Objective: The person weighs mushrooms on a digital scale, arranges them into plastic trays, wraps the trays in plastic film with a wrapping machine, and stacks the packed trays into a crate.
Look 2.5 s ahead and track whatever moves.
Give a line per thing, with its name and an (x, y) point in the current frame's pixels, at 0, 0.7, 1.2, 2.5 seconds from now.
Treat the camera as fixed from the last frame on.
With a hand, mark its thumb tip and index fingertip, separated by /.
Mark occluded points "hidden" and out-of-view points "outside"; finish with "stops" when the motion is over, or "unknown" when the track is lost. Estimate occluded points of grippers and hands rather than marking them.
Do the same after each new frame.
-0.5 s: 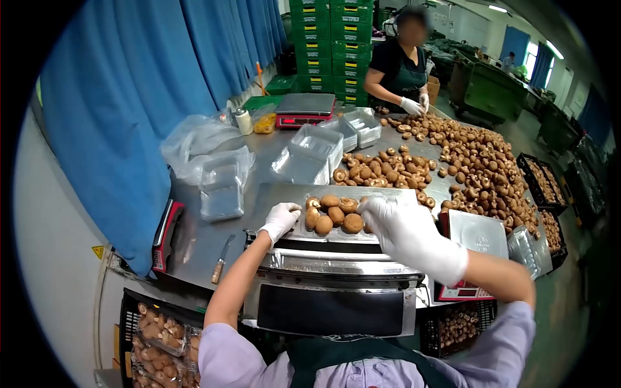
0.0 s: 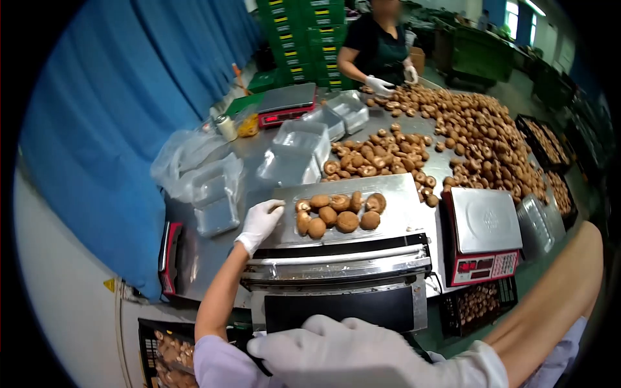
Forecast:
clear plastic wrapping film: (337, 267) (337, 267) (337, 267) (339, 211)
left hand: (280, 208)/(282, 204) (278, 220)/(279, 216) (278, 271)/(290, 267) (296, 195)/(300, 188)
right hand: outside/(269, 377) (292, 343)/(267, 321) (398, 253)/(395, 247) (387, 193)/(385, 189)

